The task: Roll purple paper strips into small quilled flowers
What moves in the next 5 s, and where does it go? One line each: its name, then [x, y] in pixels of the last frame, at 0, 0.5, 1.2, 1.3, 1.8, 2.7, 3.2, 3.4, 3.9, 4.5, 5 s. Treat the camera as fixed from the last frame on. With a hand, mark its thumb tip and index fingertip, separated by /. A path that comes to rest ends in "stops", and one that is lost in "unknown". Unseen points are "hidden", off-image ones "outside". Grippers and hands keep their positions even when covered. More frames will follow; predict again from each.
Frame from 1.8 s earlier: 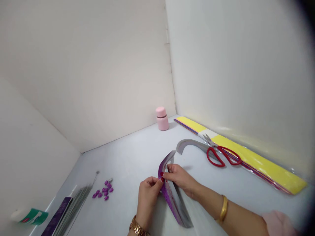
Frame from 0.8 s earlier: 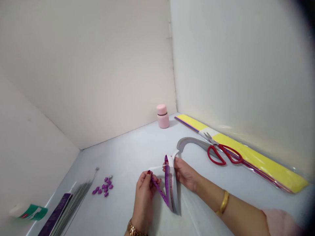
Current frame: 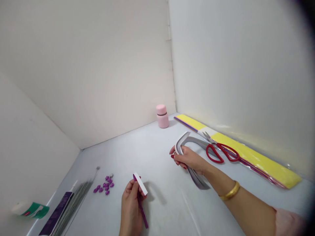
bundle of white-backed purple paper strips: [186, 162] [171, 153] [176, 155] stops
single purple paper strip: [139, 194] [140, 194] [155, 184] [149, 179] [148, 197] [153, 184] [150, 181] [149, 176] [162, 182] [150, 183] [151, 184]
left hand: [140, 181]/[141, 179] [142, 181]/[144, 182] [153, 187]/[156, 198] [147, 184]/[149, 188] [142, 181]/[144, 177] [148, 189]/[154, 186] [141, 191]/[148, 191] [139, 190]/[144, 191] [156, 197]/[154, 183] [145, 191]/[150, 181] [144, 191]/[150, 191]
right hand: [173, 158]/[171, 155] [171, 154]/[168, 148] [169, 151]/[168, 160] [171, 149]/[170, 157] [149, 204]/[156, 211] [159, 183]/[156, 182] [168, 161]/[164, 162] [168, 159]/[165, 162] [169, 156]/[166, 160] [154, 179]/[155, 185] [159, 181]/[156, 186]

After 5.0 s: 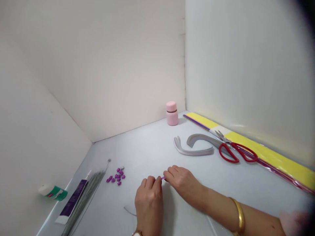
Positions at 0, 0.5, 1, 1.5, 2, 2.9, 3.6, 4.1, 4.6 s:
single purple paper strip: [162, 178] [167, 177] [167, 178] [167, 178] [164, 184] [165, 185] [165, 185] [169, 184] [174, 186]
left hand: [156, 184]/[162, 184] [160, 186]/[166, 180] [165, 181]/[167, 183] [170, 181]/[169, 183] [161, 178]/[162, 182] [159, 176]/[160, 183] [160, 176]/[160, 181] [166, 180]/[167, 182] [171, 183]/[173, 189]
right hand: [170, 176]/[167, 180] [171, 173]/[168, 179] [167, 176]/[169, 178] [168, 179]/[169, 179] [165, 186]/[169, 190] [171, 185]/[160, 182] [165, 188]/[169, 190] [165, 184]/[172, 186] [167, 173]/[170, 177]

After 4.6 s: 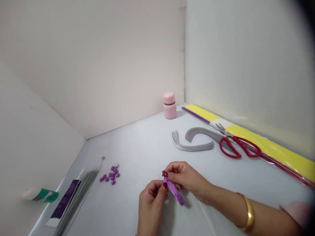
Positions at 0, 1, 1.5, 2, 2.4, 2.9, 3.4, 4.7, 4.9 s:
single purple paper strip: [171, 187] [164, 170] [166, 171] [165, 169] [166, 168] [167, 169] [165, 169] [165, 170] [164, 167]
left hand: [168, 184]/[170, 190] [172, 186]/[173, 195] [170, 187]/[175, 197] [172, 187]/[177, 194] [171, 187]/[174, 194] [167, 182]/[171, 188] [169, 187]/[171, 191] [167, 184]/[169, 187] [169, 184]/[171, 188]
right hand: [163, 174]/[167, 177] [162, 177]/[170, 184] [164, 169]/[169, 179] [163, 174]/[172, 182] [163, 173]/[172, 180] [164, 173]/[172, 181] [164, 177]/[174, 186] [163, 175]/[167, 180] [162, 176]/[168, 182]

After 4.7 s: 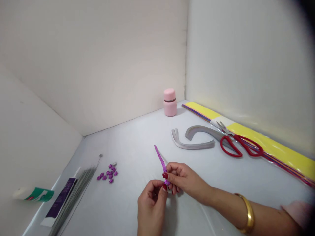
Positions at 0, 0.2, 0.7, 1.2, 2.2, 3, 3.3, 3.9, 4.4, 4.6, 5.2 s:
left hand: [167, 184]/[169, 187] [169, 184]/[171, 188] [169, 186]/[172, 189] [167, 185]/[169, 190] [167, 183]/[165, 191] [165, 185]/[166, 190] [164, 182]/[164, 188] [165, 181]/[158, 180] [166, 181]/[159, 180] [167, 182]/[160, 180] [168, 184]/[164, 183]
right hand: [163, 174]/[167, 179] [162, 176]/[168, 181] [164, 175]/[169, 180] [163, 172]/[169, 178] [163, 174]/[169, 180] [164, 172]/[168, 180] [164, 176]/[169, 184] [164, 174]/[168, 181] [163, 180]/[169, 185] [164, 177]/[168, 182] [164, 176]/[168, 183]

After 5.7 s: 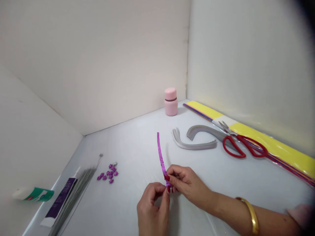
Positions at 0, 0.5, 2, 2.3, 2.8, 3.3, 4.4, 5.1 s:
single purple paper strip: [163, 167] [163, 169] [161, 170] [158, 172] [154, 173] [155, 172] [162, 198] [164, 188]
left hand: [167, 188]/[169, 194] [165, 191]/[174, 194] [163, 182]/[159, 183] [163, 179]/[164, 184] [160, 179]/[163, 187] [153, 188]/[160, 176] [165, 184]/[165, 187] [168, 187]/[168, 183]
right hand: [166, 177]/[169, 184] [164, 177]/[169, 182] [163, 182]/[168, 187] [163, 182]/[167, 188] [163, 179]/[167, 187] [164, 186]/[167, 192] [165, 185]/[168, 191] [164, 183]/[170, 188]

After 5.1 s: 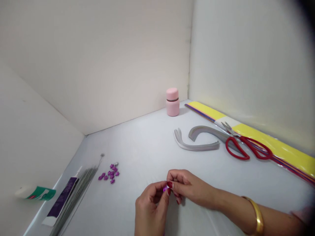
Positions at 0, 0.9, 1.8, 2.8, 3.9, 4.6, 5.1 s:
single purple paper strip: [166, 189] [164, 195] [166, 187] [164, 185] [166, 187] stops
left hand: [170, 189]/[170, 185] [166, 184]/[163, 179] [166, 184]/[165, 192] [166, 183]/[166, 188] [165, 182]/[166, 191] [165, 182]/[164, 191] [165, 182]/[167, 192]
right hand: [166, 185]/[172, 189] [168, 186]/[171, 192] [168, 185]/[172, 191] [167, 182]/[172, 188] [169, 189]/[173, 196] [167, 187]/[170, 193] [166, 183]/[170, 191]

